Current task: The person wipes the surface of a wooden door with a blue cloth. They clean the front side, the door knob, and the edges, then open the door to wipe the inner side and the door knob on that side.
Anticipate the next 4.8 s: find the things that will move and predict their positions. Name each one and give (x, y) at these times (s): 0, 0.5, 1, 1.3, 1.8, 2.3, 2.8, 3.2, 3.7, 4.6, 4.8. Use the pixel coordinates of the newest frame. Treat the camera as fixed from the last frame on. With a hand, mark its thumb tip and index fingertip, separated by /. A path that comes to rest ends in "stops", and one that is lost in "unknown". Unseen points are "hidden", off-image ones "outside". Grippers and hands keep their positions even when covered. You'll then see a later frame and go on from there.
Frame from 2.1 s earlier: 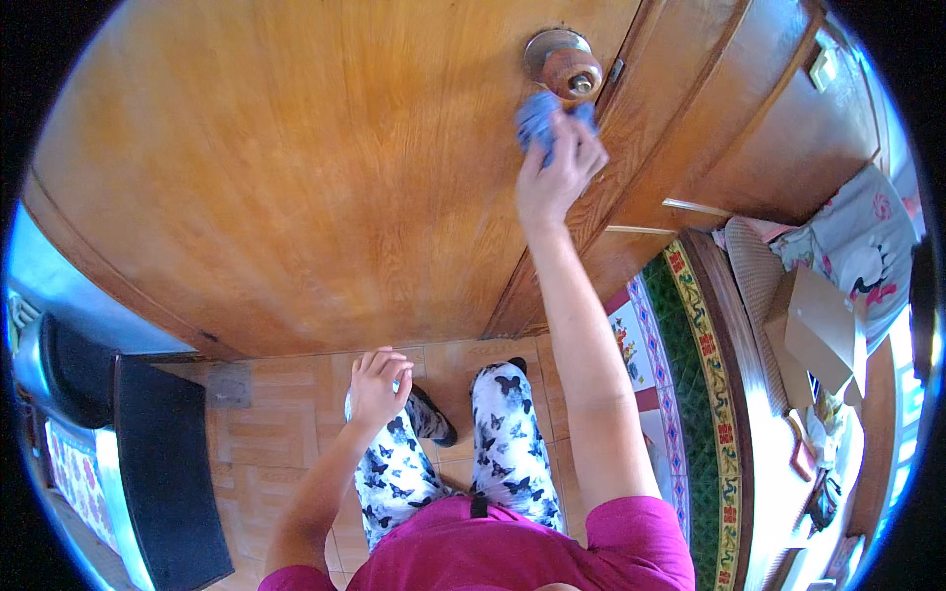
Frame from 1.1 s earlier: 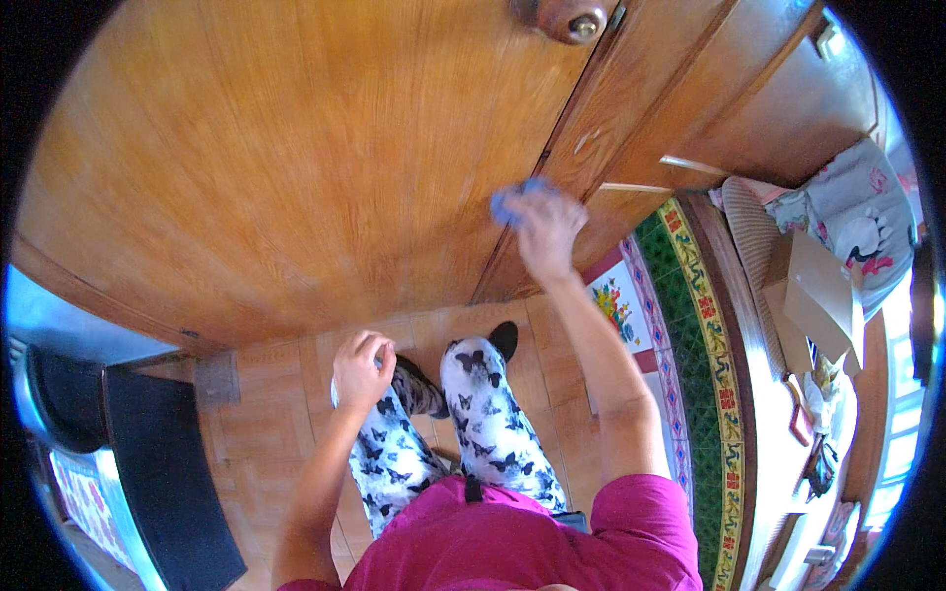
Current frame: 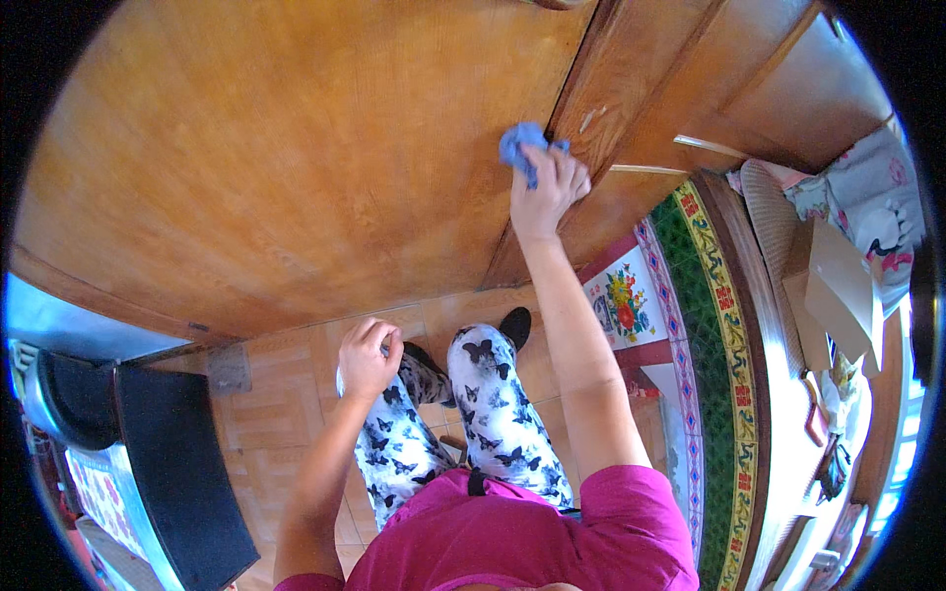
blue cloth: (526, 148) (508, 70) (474, 197) (499, 76) (473, 179) (469, 235) (508, 138) (435, 263) (237, 46) (388, 294) (407, 273)
left hand: (396, 334)/(393, 336) (393, 336)/(391, 338) (397, 333)/(395, 335) (395, 338)/(394, 339) (400, 333)/(398, 334) (400, 330)/(400, 333) (392, 334)/(392, 335) (411, 326)/(390, 285) (258, 66)/(224, 26) (389, 319)/(396, 309) (395, 292)/(408, 278)
right hand: (521, 164)/(525, 151) (515, 96)/(500, 68) (487, 206)/(467, 200) (509, 95)/(489, 72) (493, 190)/(472, 185) (479, 245)/(464, 240) (508, 147)/(499, 142) (437, 262)/(450, 248) (526, 253)/(513, 253) (568, 258)/(555, 258) (562, 253)/(548, 254)

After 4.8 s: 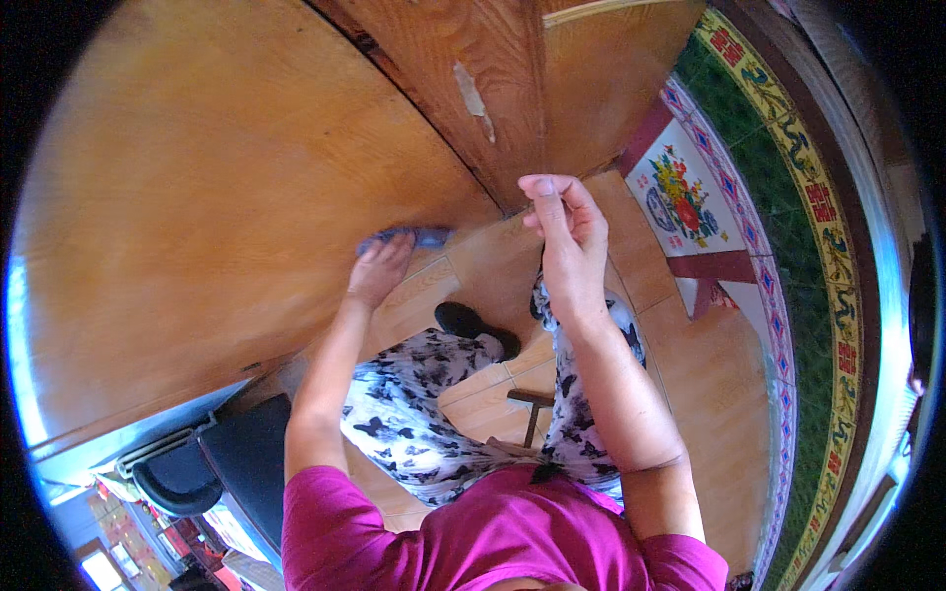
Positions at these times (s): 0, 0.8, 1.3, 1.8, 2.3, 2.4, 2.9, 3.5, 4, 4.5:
blue cloth: (402, 238) (377, 185) (427, 246) (302, 206) (390, 260) (418, 253) (407, 291) (478, 218) (476, 222) (335, 161)
left hand: (396, 264)/(406, 243) (368, 190)/(375, 184) (409, 256)/(413, 241) (293, 152)/(262, 131) (410, 245)/(418, 226) (396, 220)/(395, 208) (394, 299)/(418, 282) (458, 210)/(463, 209) (454, 220)/(458, 219) (293, 187)/(307, 167)
right hand: (543, 184)/(526, 187) (525, 177)/(508, 184) (536, 165)/(519, 169) (531, 166)/(511, 171) (524, 173)/(512, 173) (466, 212)/(481, 198) (418, 306)/(422, 286) (409, 316)/(411, 293) (439, 280)/(448, 269) (420, 350)/(426, 340)

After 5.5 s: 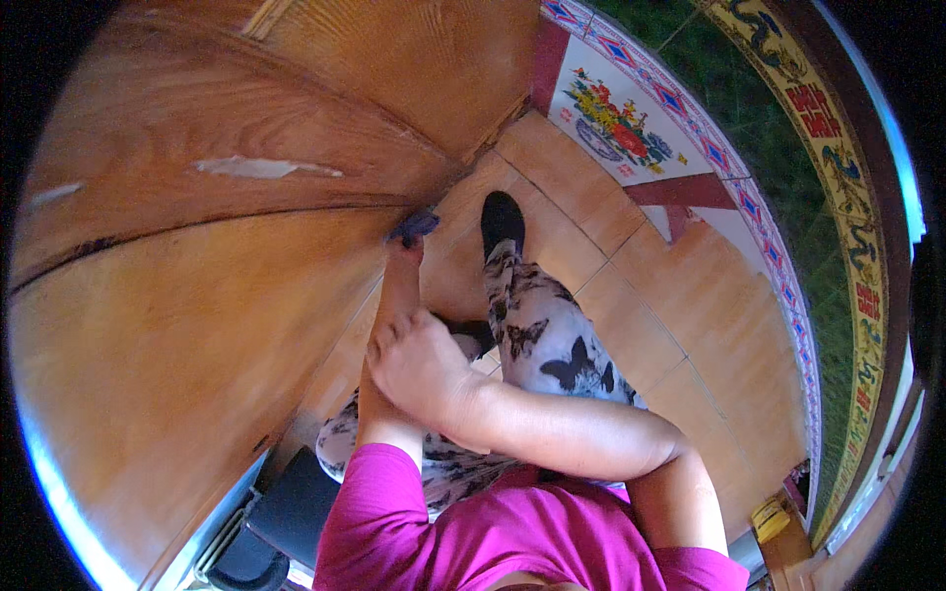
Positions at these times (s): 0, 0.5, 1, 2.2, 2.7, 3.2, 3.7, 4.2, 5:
blue cloth: (415, 226) (111, 314) (172, 267) (157, 303) (65, 423) (207, 292) (77, 516) (240, 406) (234, 393)
left hand: (399, 217)/(399, 212) (97, 382)/(83, 347) (207, 269)/(184, 244) (189, 318)/(182, 291) (75, 425)/(59, 410) (243, 310)/(237, 287) unknown
right hand: (393, 371)/(390, 353) (414, 366)/(409, 355) (404, 384)/(407, 362) (360, 402)/(363, 386) (450, 411)/(446, 405) (433, 420)/(436, 416) (434, 414)/(431, 412) (442, 394)/(439, 392) (462, 378)/(455, 372)

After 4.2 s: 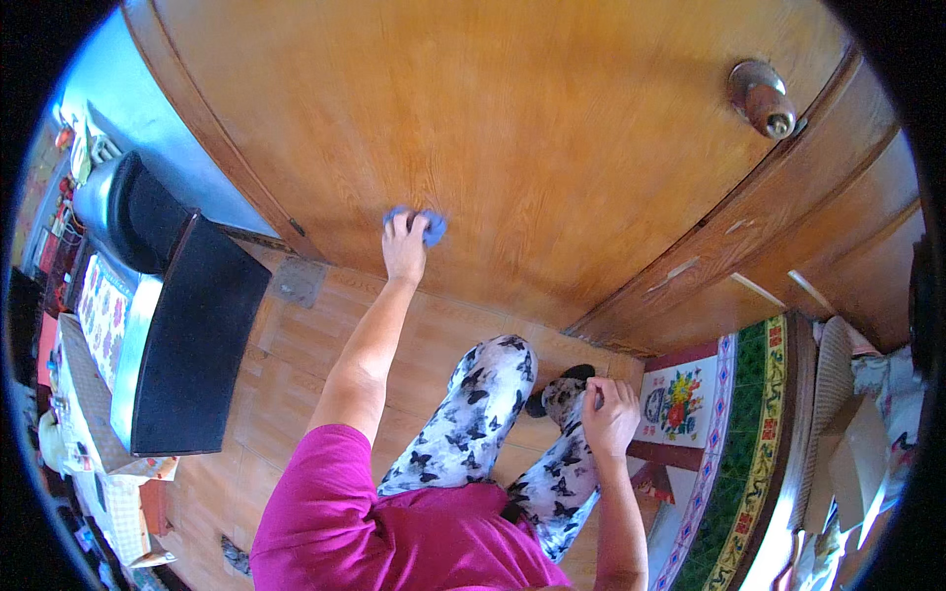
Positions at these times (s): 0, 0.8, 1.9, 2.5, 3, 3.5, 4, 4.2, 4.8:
blue cloth: (418, 225) (446, 222) (577, 136) (640, 296) (687, 257) (773, 216) (719, 234) (734, 225) (736, 210)
left hand: (417, 234)/(422, 224) (445, 235)/(441, 221) (566, 129)/(573, 101) (567, 285)/(579, 289) (504, 274)/(512, 279) (505, 285)/(510, 291) (507, 287)/(510, 291) (508, 285)/(514, 287) (496, 258)/(493, 246)
right hand: (595, 387)/(597, 384) (603, 393)/(603, 388) (618, 370)/(627, 353) (667, 317)/(683, 299) (655, 266)/(655, 234) (740, 200)/(758, 193) (722, 248)/(745, 218) (712, 222)/(727, 205) (699, 204)/(731, 191)

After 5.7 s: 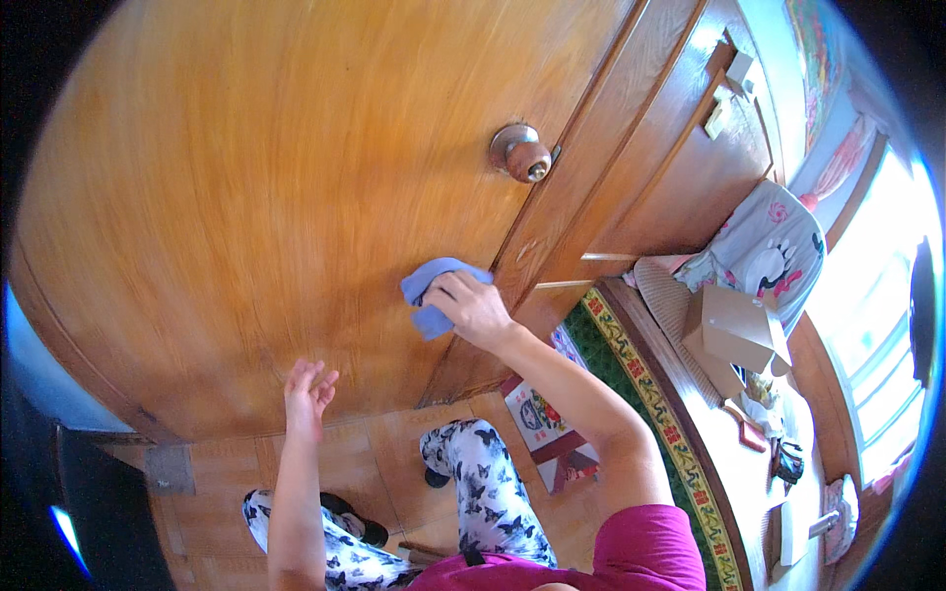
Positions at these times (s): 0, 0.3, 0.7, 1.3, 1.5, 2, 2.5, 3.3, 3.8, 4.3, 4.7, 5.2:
blue cloth: (439, 290) (622, 76) (479, 90) (604, 67) (588, 93) (603, 112) (611, 85) (601, 124) (608, 107) (605, 108) (602, 109) (638, 104)
left hand: (308, 364)/(302, 357) (300, 373)/(294, 366) (313, 369)/(312, 361) (311, 375)/(312, 369) (319, 375)/(322, 369) (320, 372)/(324, 368) (322, 373)/(328, 369) (323, 373)/(330, 370) (328, 372)/(334, 370) (330, 370)/(336, 367) (330, 370)/(335, 368) (339, 367)/(345, 365)
right hand: (444, 306)/(429, 300) (614, 96)/(632, 72) (480, 110)/(474, 76) (615, 83)/(627, 50) (595, 122)/(604, 84) (602, 124)/(617, 96) (612, 90)/(614, 60) (580, 115)/(591, 101) (590, 107)/(602, 102) (584, 105)/(599, 97) (581, 110)/(598, 100) (654, 51)/(662, 44)

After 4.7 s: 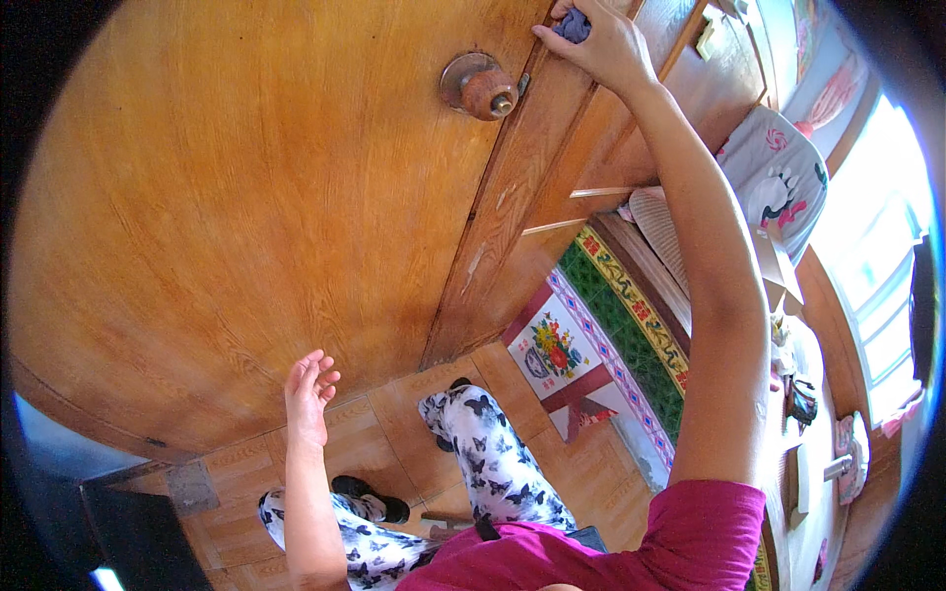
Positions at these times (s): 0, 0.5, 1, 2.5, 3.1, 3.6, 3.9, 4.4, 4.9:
blue cloth: (572, 25) (616, 17) (541, 49) (546, 64) (535, 2) (607, 6) (560, 58) (569, 62) (518, 147)
left hand: (312, 360)/(319, 355) (321, 354)/(328, 350) (316, 362)/(322, 357) (327, 361)/(333, 356) (321, 364)/(327, 360) (319, 364)/(327, 361) (319, 371)/(327, 367) (331, 362)/(339, 360) (339, 366)/(345, 363)
right hand: (546, 29)/(565, 16) outside (531, 67)/(525, 46) (555, 86)/(530, 84) (551, 17)/outside outside (563, 79)/(567, 52) (585, 65)/(593, 36) (521, 164)/(515, 146)

